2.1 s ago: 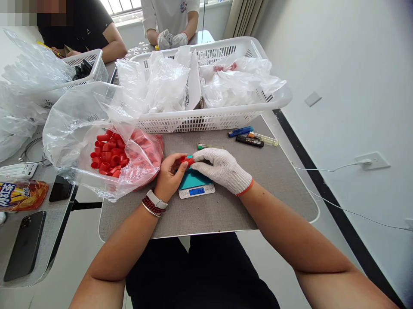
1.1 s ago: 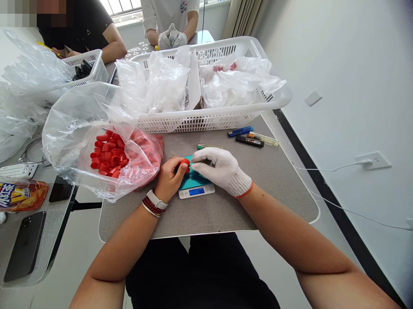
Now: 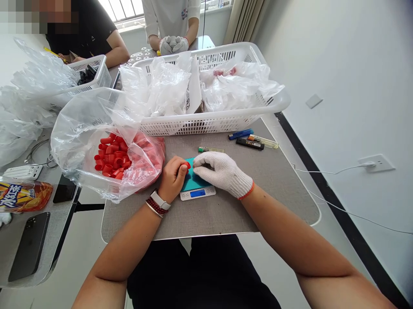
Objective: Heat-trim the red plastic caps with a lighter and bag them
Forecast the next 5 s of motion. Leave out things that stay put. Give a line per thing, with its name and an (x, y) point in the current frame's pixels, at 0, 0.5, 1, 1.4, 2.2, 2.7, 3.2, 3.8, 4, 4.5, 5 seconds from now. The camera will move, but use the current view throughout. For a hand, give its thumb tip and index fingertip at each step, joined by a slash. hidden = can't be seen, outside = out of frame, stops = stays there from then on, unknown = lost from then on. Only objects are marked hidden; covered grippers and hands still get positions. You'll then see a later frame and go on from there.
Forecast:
red plastic caps: (187, 166) (175, 160) hidden hidden (192, 179) (175, 215) outside (204, 223) (204, 216) (227, 239) (216, 230)
small translucent plastic bag: hidden hidden hidden hidden (176, 153) (214, 218) (231, 248) (241, 224) (249, 223) (255, 236) (232, 228)
left hand: (186, 165)/(188, 171) (172, 157)/(179, 163) (172, 158)/(178, 161) unknown
right hand: (196, 167)/(194, 170) (203, 154)/(202, 154) (172, 116)/(172, 106) unknown

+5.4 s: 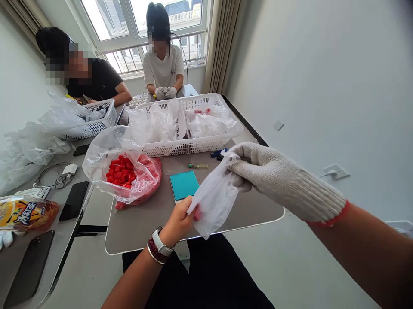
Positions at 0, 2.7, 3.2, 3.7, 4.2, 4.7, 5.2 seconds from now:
pair of red plastic caps: hidden hidden hidden (132, 159) (182, 182) (184, 181) (185, 180)
left hand: (198, 204)/(198, 215) (168, 170)/(174, 163) (169, 166)/(173, 165) unknown

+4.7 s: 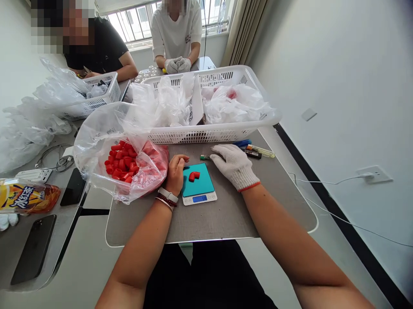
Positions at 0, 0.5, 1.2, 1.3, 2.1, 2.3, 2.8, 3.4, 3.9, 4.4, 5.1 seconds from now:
pair of red plastic caps: (194, 176) (195, 175) (194, 167) (195, 166) (196, 165) (197, 166) (196, 164) (196, 166) (196, 167) (197, 167) (195, 165)
green-topped clear lighter: (207, 157) (210, 154) (214, 160) stops
left hand: (182, 157)/(189, 161) (195, 172)/(194, 169) (197, 170)/(196, 164) (197, 170)/(196, 163) (198, 168)/(196, 161) (200, 170)/(196, 164) stops
right hand: (211, 156)/(210, 152) (211, 158)/(215, 156) (213, 151)/(210, 163) (214, 150)/(212, 163) (210, 157)/(215, 170) stops

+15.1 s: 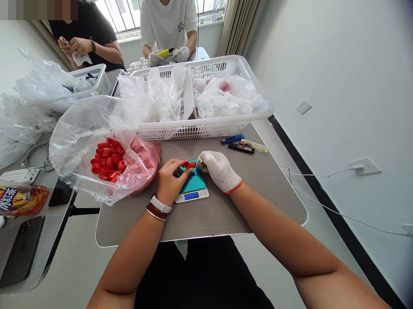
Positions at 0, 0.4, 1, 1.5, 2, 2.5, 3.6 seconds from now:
pair of red plastic caps: (189, 165) (188, 164) (185, 163) (185, 163) (200, 175) (203, 178) (198, 174)
green-topped clear lighter: (201, 160) (200, 161) (209, 151) (216, 143) (206, 152) (200, 160) (198, 159)
small digital scale with teal top: (191, 182) (191, 182) (191, 182) (191, 182) (187, 182) (182, 182) (183, 184)
left hand: (191, 167)/(190, 163) (190, 167)/(188, 164) (189, 167)/(186, 164) (189, 166)/(186, 164) (202, 178)/(200, 172) (206, 181)/(205, 176) (200, 177)/(199, 174)

